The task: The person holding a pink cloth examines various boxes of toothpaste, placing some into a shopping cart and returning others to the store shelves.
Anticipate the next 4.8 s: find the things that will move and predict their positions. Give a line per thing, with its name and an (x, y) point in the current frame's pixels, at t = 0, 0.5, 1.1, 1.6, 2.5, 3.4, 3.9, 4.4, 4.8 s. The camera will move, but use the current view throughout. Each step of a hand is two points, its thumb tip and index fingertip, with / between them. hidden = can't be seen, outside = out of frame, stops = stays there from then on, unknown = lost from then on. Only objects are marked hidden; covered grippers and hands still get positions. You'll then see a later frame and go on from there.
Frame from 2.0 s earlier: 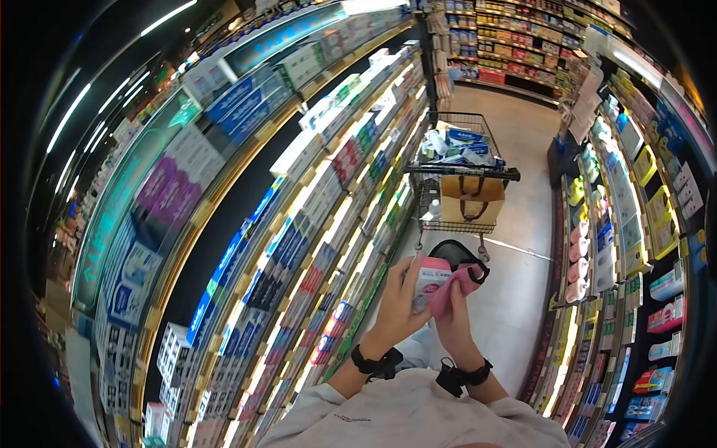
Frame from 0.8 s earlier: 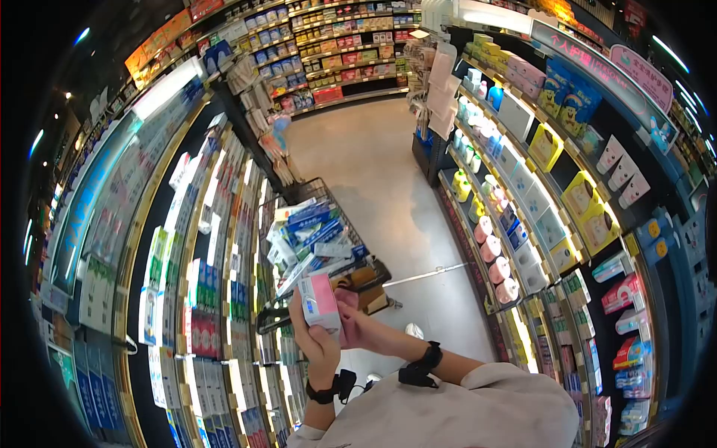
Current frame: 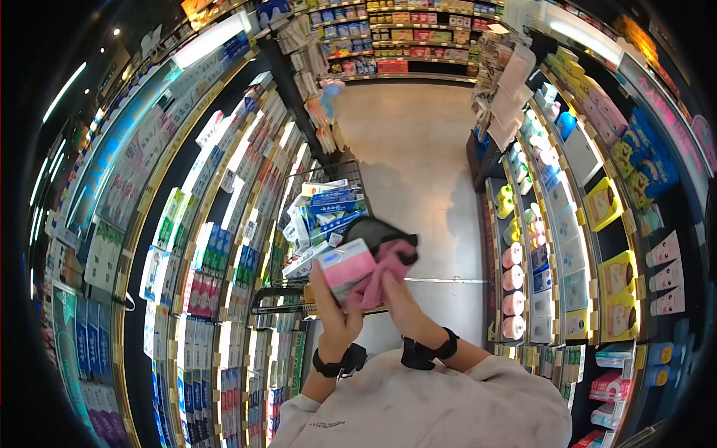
pink cloth with black trim: (383, 267) (277, 295) (220, 336) (236, 343) (313, 259) outside outside outside outside
pink and white toothpaste box: (346, 269) (267, 307) (227, 352) (246, 336) (295, 231) hidden hidden hidden hidden
left hand: (353, 288)/(311, 260) (267, 323)/(223, 304) (222, 368)/(189, 354) (209, 335)/(220, 329) (255, 398)/(253, 397) outside unknown
right hand: (380, 272)/(359, 270) (281, 293)/(270, 293) (221, 338)/(217, 345) (228, 345)/(228, 340) (305, 261)/(308, 255) outside outside outside outside

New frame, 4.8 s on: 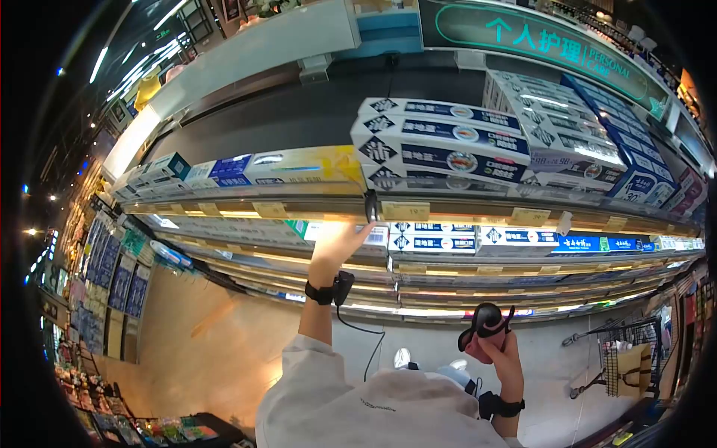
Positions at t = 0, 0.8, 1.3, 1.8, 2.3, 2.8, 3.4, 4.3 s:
pink cloth with black trim: (486, 334) (483, 326) (527, 354) (581, 433) outside (647, 422) hidden hidden
pink and white toothpaste box: (358, 234) (370, 261) (476, 339) (612, 428) (629, 442) hidden hidden hidden
left hand: (376, 221)/(367, 207) (385, 288)/(400, 268) (478, 355)/(487, 326) (609, 437)/(627, 410) unknown
right hand: (482, 339)/(489, 326) (481, 334)/(495, 314) (531, 370)/(535, 345) (593, 426)/(594, 411) outside/(626, 442) unknown

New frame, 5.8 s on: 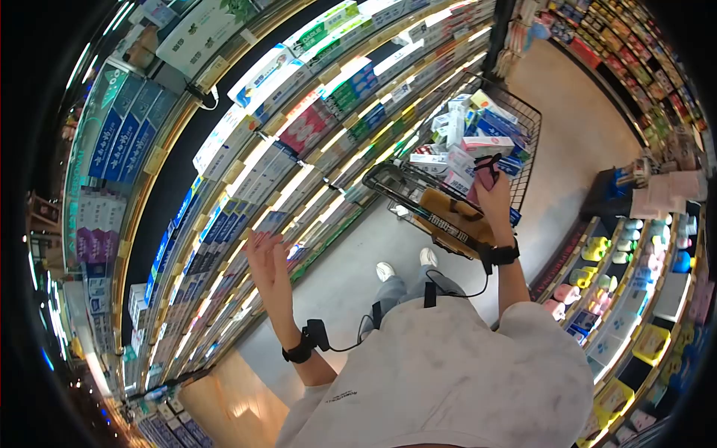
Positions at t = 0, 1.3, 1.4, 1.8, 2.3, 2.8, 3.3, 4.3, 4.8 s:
pink cloth with black trim: (485, 179) (232, 385) (224, 379) (174, 357) (156, 352) (159, 364) (157, 370) (194, 397) (269, 424)
pink and white toothpaste box: (460, 174) hidden hidden hidden hidden hidden hidden hidden (412, 151)
green and white toothpaste box: hidden (128, 367) (128, 367) (128, 367) (128, 367) (124, 367) (135, 374) (173, 384) (245, 411)
left hand: (278, 247)/(253, 229) (247, 443)/(240, 441) (237, 440)/(232, 437) (175, 401)/(174, 401) (129, 357)/(126, 371) (127, 360)/(124, 366) (143, 372)/(137, 375) (196, 400)/(179, 394) (244, 414)/(239, 414)
right hand: (477, 177)/(490, 170) (225, 387)/(227, 378) (218, 382)/(220, 374) (171, 358)/(173, 355) (155, 354)/(155, 350) (157, 365)/(158, 359) (155, 370)/(155, 363) (194, 402)/(190, 391) (265, 423)/(262, 412)

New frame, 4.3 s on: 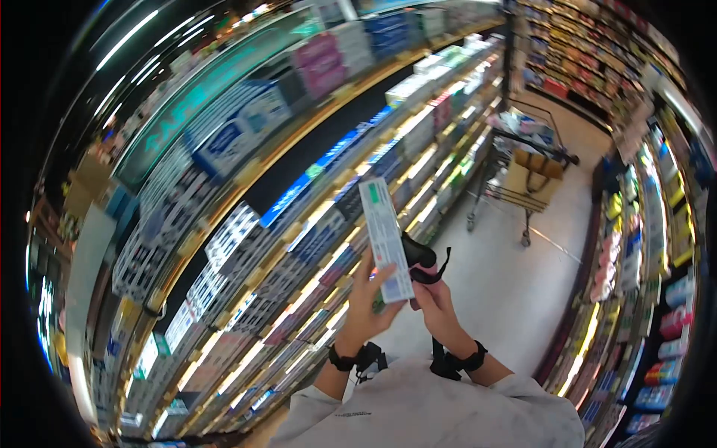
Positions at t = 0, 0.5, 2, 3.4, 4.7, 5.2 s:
pink cloth with black trim: (421, 267) (556, 195) (606, 153) (537, 90) (528, 113) (514, 132)
green and white toothpaste box: (385, 240) (529, 202) (609, 124) (524, 79) (523, 98) hidden
left hand: (403, 300)/(392, 264) (515, 242)/(523, 213) (605, 136)/(598, 114) (529, 91)/(516, 74) (515, 111)/(505, 111) (529, 220)/(517, 223)
right hand: (411, 288)/(405, 269) (554, 192)/(544, 189) (599, 152)/(602, 141) (540, 82)/(532, 84) (526, 107)/(523, 113) (514, 126)/(510, 130)

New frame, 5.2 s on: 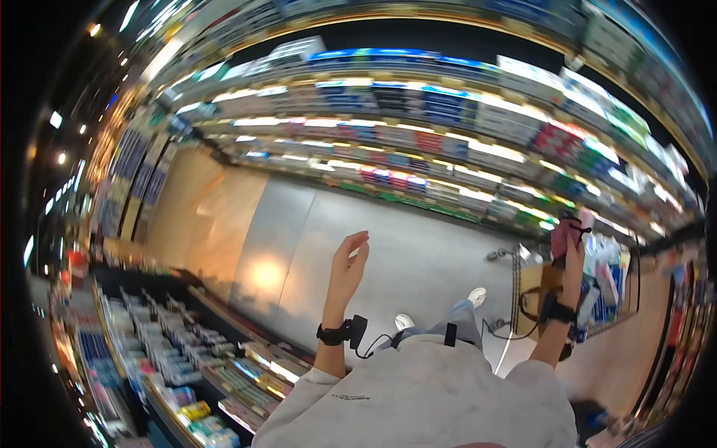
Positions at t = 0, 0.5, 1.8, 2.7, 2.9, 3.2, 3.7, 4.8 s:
pink cloth with black trim: (566, 237) (380, 203) (270, 108) (240, 98) (223, 91) (221, 89) (331, 150) (550, 319)
green and white toothpaste box: hidden (209, 75) (209, 75) (200, 91) (204, 95) (221, 94) (236, 118) (537, 257)
left hand: (366, 244)/(367, 234) (267, 244)/(272, 238) (220, 73)/(211, 72) (194, 98)/(193, 92) (187, 104)/(194, 98) (203, 106)/(217, 91) (237, 132)/(260, 115) (511, 224)/(541, 230)
right hand: (572, 234)/(568, 233) (381, 194)/(384, 197) (271, 102)/(278, 102) (238, 99)/(244, 96) (223, 92)/(227, 86) (219, 105)/(217, 88) (331, 146)/(342, 138) (540, 338)/(560, 313)

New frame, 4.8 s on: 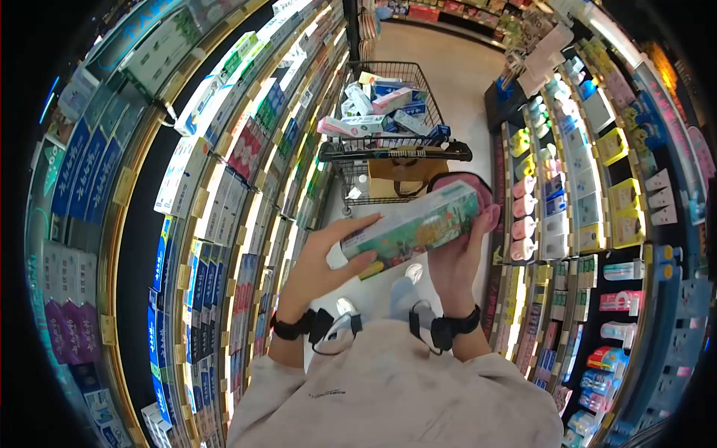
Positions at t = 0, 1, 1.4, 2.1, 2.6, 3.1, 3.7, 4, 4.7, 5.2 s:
pink cloth with black trim: (468, 204) (469, 93) (431, 66) (463, 111) (418, 148) (412, 413) outside outside outside outside
green and white toothpaste box: (412, 230) (441, 50) (405, 49) (450, 88) (444, 114) hidden hidden hidden hidden hidden
left hand: (368, 255)/(373, 216) (463, 72)/(448, 63) (427, 62)/(411, 51) (426, 105)/(417, 108) (436, 270)/(422, 267) outside outside outside outside outside
right hand: (489, 217)/(460, 190) (457, 107)/(455, 95) (431, 63)/(416, 64) (455, 92)/(450, 97) (415, 134)/(405, 139) (414, 422)/(401, 416) outside outside outside outside

